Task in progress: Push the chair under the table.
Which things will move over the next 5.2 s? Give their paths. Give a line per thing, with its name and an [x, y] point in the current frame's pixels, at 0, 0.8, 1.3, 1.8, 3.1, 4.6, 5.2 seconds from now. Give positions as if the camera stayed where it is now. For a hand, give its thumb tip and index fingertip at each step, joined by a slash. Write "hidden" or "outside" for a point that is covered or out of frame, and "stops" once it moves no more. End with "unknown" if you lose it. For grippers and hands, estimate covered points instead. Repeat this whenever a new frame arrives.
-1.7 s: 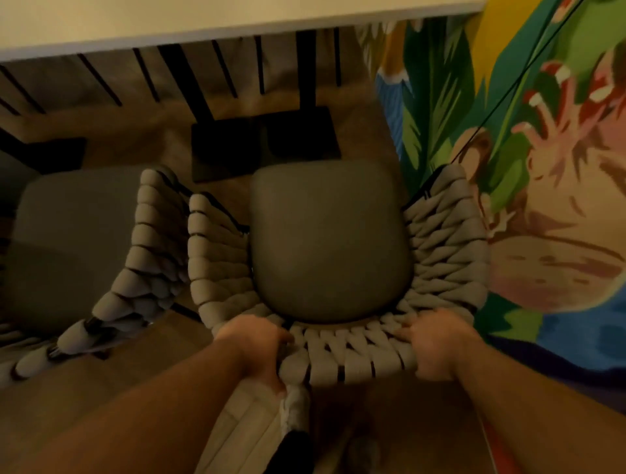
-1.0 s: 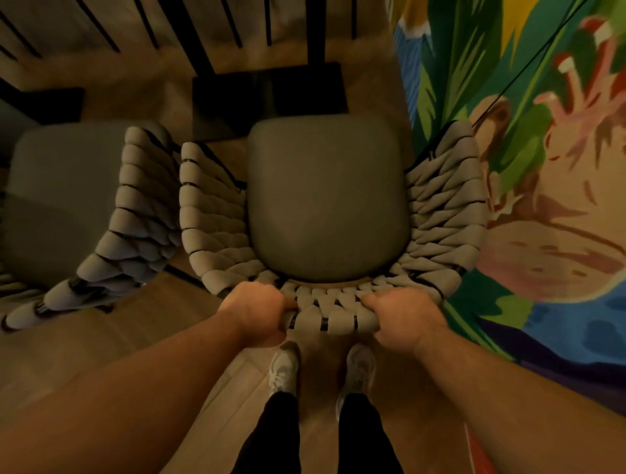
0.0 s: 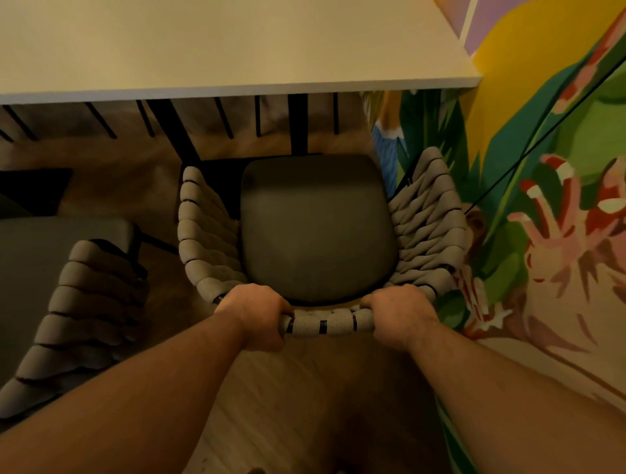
woven chair with grey seat: [320, 244] [328, 233] [326, 235] [269, 268] outside stops
woven chair with grey seat: [54, 308] [54, 308] [54, 308] [54, 308] [66, 315] [58, 281] [55, 256]
left hand: [283, 334]/[295, 316] [289, 319]/[294, 302] [279, 322]/[286, 305] [240, 333]/[255, 297] outside outside outside
right hand: [372, 322]/[359, 315] [373, 305]/[361, 297] [367, 307]/[358, 296] [277, 334]/[281, 302] outside outside [5, 347]/[16, 334]

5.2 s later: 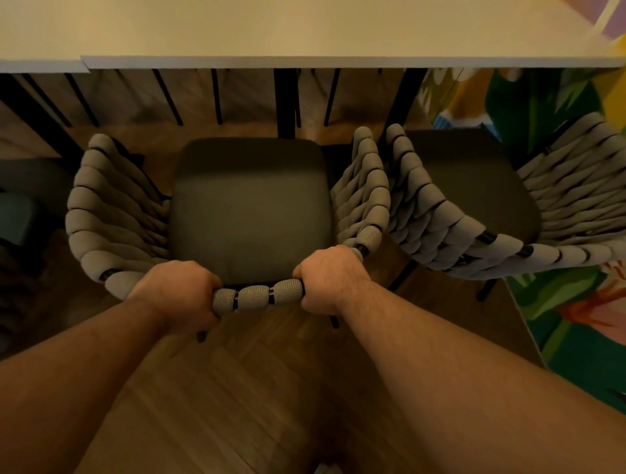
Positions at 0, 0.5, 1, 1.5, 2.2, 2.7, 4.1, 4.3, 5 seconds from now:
woven chair with grey seat: [245, 223] [246, 222] [204, 243] outside stops
woven chair with teal seat: [15, 254] [15, 254] [15, 254] [15, 254] outside outside outside outside outside
left hand: [222, 313]/[213, 302] [220, 311]/[219, 301] [82, 358]/[101, 298] outside outside outside outside outside outside
right hand: [296, 295]/[296, 284] [300, 294]/[295, 284] [106, 340]/[108, 306] outside outside outside outside outside outside

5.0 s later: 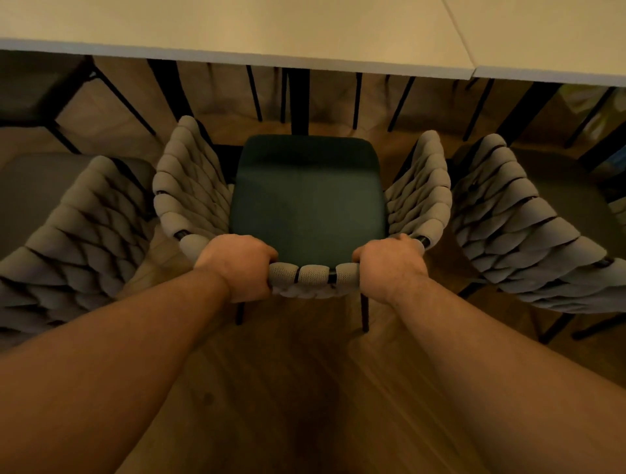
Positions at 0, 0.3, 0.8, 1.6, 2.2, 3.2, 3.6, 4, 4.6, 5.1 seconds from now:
woven chair with teal seat: [307, 213] [313, 210] [322, 200] stops
woven chair with grey seat: [68, 239] [68, 239] outside [7, 241] outside [82, 187] [93, 189] [98, 188] outside outside
left hand: [280, 284]/[274, 271] [248, 289]/[260, 264] outside outside outside outside outside outside outside outside
right hand: [362, 275]/[357, 270] [309, 292]/[301, 275] [46, 306]/[41, 266] outside outside [20, 248]/[30, 239] [24, 251]/[34, 238] [27, 250]/[34, 234] outside outside

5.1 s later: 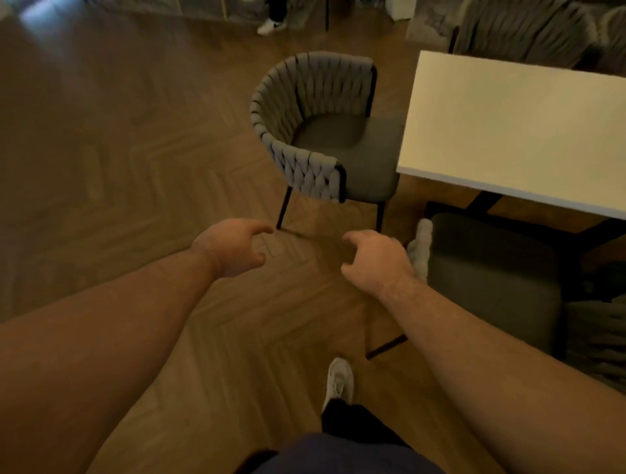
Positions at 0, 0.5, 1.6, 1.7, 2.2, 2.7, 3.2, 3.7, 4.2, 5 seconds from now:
woven chair with grey seat: [333, 142] [333, 142] [329, 142] [329, 143] [329, 152] [347, 153] [346, 153] [416, 66] stops
left hand: [266, 256]/[273, 225] [208, 147]/[220, 129] [263, 78]/[286, 79] [264, 76]/[287, 80] [271, 79]/[283, 92] [292, 83]/[297, 92] [289, 79]/[297, 90] [295, 43]/[310, 52] outside outside
right hand: [340, 263]/[343, 233] [263, 151]/[273, 136] [267, 106]/[284, 107] [259, 103]/[281, 107] [255, 116]/[265, 121] [284, 126]/[286, 132] [278, 123]/[283, 128] [300, 70]/[311, 74] outside outside

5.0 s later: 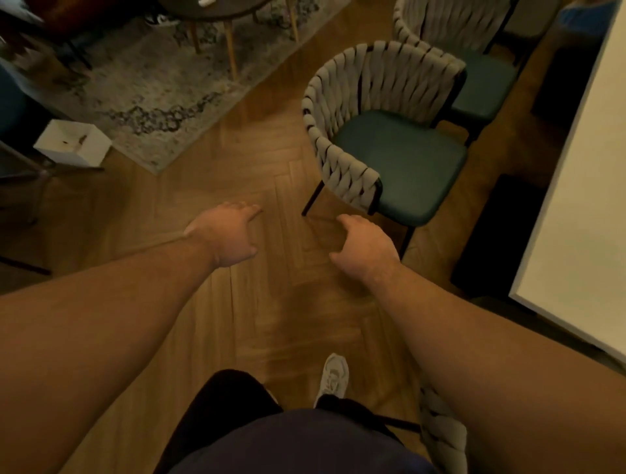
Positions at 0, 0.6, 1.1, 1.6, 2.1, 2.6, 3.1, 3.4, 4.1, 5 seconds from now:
woven chair with teal seat: [386, 147] [386, 147] [386, 147] [381, 147] [380, 152] [380, 149] [377, 146] [390, 153] [430, 169] [430, 167]
left hand: [259, 248]/[260, 202] [238, 143]/[257, 112] [293, 97]/[320, 78] [319, 81]/[349, 85] [318, 75]/[331, 99] [319, 78]/[324, 89] [328, 73]/[332, 83] [344, 81]/[348, 96] [385, 98]/[387, 105] [385, 100]/[389, 107]
right hand: [333, 250]/[342, 210] [295, 156]/[316, 133] [324, 133]/[346, 120] [312, 114]/[345, 121] [303, 109]/[311, 116] [305, 103]/[312, 112] [307, 106]/[322, 110] [329, 113]/[333, 115] [371, 135]/[379, 137] [371, 134]/[379, 137]

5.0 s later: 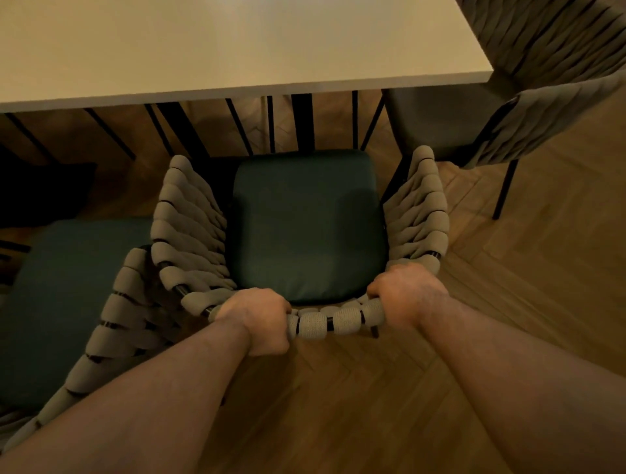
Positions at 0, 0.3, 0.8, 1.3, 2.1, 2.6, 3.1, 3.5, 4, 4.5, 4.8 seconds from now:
woven chair with teal seat: [305, 242] [309, 241] [308, 239] [282, 241] stops
woven chair with teal seat: [73, 318] [73, 318] [73, 318] [73, 318] [27, 340] [13, 307] [26, 258] [15, 245] outside outside outside
left hand: [283, 338]/[288, 327] [286, 334]/[287, 324] [194, 380]/[214, 328] outside outside outside outside outside outside outside outside
right hand: [382, 312]/[371, 299] [386, 315]/[373, 300] [230, 373]/[219, 320] outside outside outside outside outside/[12, 315] outside/[7, 313] [10, 325]/[19, 310] outside

